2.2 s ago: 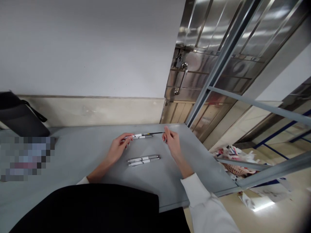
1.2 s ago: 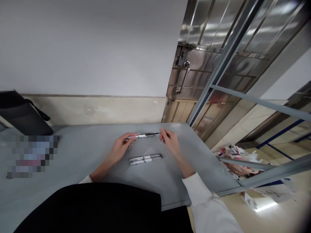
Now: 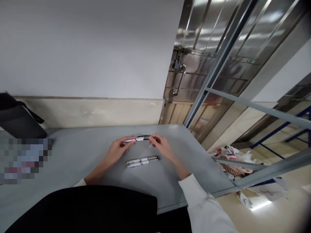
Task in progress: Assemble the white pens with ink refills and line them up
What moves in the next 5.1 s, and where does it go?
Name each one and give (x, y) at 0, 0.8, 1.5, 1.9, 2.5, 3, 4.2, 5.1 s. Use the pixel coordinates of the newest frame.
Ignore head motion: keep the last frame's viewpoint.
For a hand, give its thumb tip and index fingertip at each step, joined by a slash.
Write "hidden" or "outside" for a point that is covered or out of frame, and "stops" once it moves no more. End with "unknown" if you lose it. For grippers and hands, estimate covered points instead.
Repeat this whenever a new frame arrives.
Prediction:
gray pen tip section: hidden (159, 133) (154, 134) (151, 137) hidden hidden hidden hidden
right hand: (149, 137)/(149, 141) (158, 131)/(157, 131) (151, 135)/(151, 135) (148, 138)/(148, 138) stops

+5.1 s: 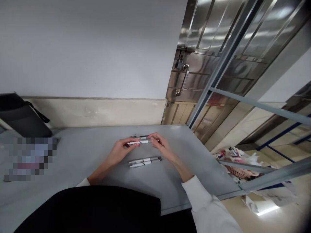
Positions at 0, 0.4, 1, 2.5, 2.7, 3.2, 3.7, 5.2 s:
white pen: (139, 142) (136, 145) (154, 138) (161, 135) (160, 135) (161, 135) (161, 134) (142, 141)
left hand: (139, 143)/(141, 141) (136, 136)/(139, 142) (135, 136)/(137, 145) (131, 135)/(134, 143) (132, 135)/(134, 143) (132, 135)/(134, 143) (132, 135)/(134, 143) (136, 140)/(136, 142)
right hand: (151, 138)/(149, 139) (145, 136)/(142, 135) (160, 121)/(158, 125) (171, 122)/(169, 127) (169, 123)/(169, 127) (171, 123)/(170, 127) (172, 123)/(170, 128) (150, 140)/(152, 144)

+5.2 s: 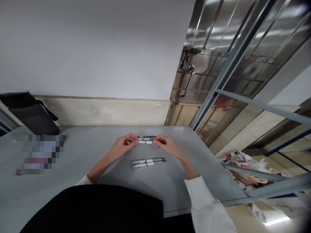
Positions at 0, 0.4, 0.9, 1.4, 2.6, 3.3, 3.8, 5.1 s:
white pen: (145, 142) (145, 155) (146, 158) stops
left hand: (139, 141)/(138, 142) (140, 155)/(139, 157) (139, 160)/(139, 159) (134, 141)/(136, 143) (136, 145)/(140, 142) (138, 140)/(138, 144) (139, 138)/(135, 145) (138, 137)/(137, 142)
right hand: (153, 141)/(154, 145) (153, 154)/(153, 155) (153, 156)/(153, 157) (158, 139)/(158, 143) (154, 140)/(154, 140) (156, 143)/(151, 144) (159, 142)/(152, 142) (151, 140)/(150, 140)

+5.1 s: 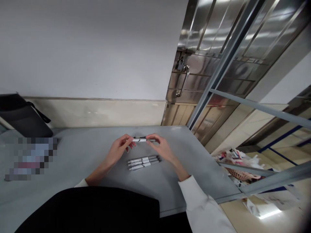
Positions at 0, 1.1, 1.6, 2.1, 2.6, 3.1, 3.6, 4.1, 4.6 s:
white pen: (138, 140) (138, 137) (136, 136) (134, 135) (134, 135) (134, 135) (136, 136) (133, 133) (133, 134)
black ink refill: hidden (148, 136) (148, 135) (147, 134) (147, 134) (147, 134) (148, 136) (150, 133) (155, 128)
gray pen tip section: (151, 140) (156, 135) (160, 134) hidden hidden hidden hidden hidden hidden
left hand: (134, 138)/(133, 143) (134, 137)/(134, 139) (132, 136)/(132, 136) (130, 135)/(130, 135) (129, 135)/(130, 135) (129, 135)/(130, 135) (131, 136)/(132, 136) (128, 134)/(129, 134) (129, 134)/(130, 135)
right hand: (147, 141)/(146, 140) (152, 136)/(151, 135) (157, 132)/(156, 133) (162, 130)/(160, 131) (163, 130)/(160, 132) (155, 133)/(153, 138) (155, 132)/(153, 140) (157, 131)/(155, 137) (161, 130)/(161, 129)

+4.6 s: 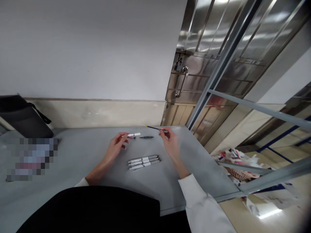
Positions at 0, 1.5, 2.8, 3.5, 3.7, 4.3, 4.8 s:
black ink refill: (155, 128) (150, 132) (152, 131) (152, 129) (152, 130) (152, 134) (152, 135)
right hand: (161, 130)/(160, 130) (158, 133)/(158, 132) (162, 129)/(159, 139) (160, 131)/(158, 134) (158, 131)/(158, 133) (162, 130)/(160, 138) (161, 131)/(159, 140)

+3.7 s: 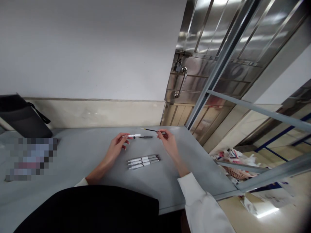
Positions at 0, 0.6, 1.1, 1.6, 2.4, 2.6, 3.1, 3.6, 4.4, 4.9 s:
white pen: (134, 135) (133, 135) (134, 136) (137, 139) (132, 140) (131, 140) (131, 140) (132, 141) (134, 144) (136, 146)
black ink refill: (152, 130) (152, 134) (151, 135) (149, 137) (144, 137) (143, 137) (144, 138) (144, 139) hidden hidden
gray pen tip section: hidden hidden hidden hidden hidden (159, 134) (157, 134) (155, 136) (149, 142) hidden
left hand: (130, 135)/(130, 136) (129, 135)/(130, 136) (130, 135)/(131, 136) (135, 139)/(135, 138) (135, 141)/(136, 139) (134, 140)/(134, 139) (135, 141)/(135, 140) (135, 141)/(136, 140) (137, 144)/(138, 143) (138, 146)/(140, 145)
right hand: (158, 131)/(158, 132) (161, 130)/(160, 138) (160, 131)/(158, 140) (152, 135)/(152, 142) (153, 134)/(150, 140) (156, 133)/(155, 134) (154, 134)/(153, 134) (152, 135)/(151, 136) (144, 143)/(145, 142) (144, 142)/(145, 143)

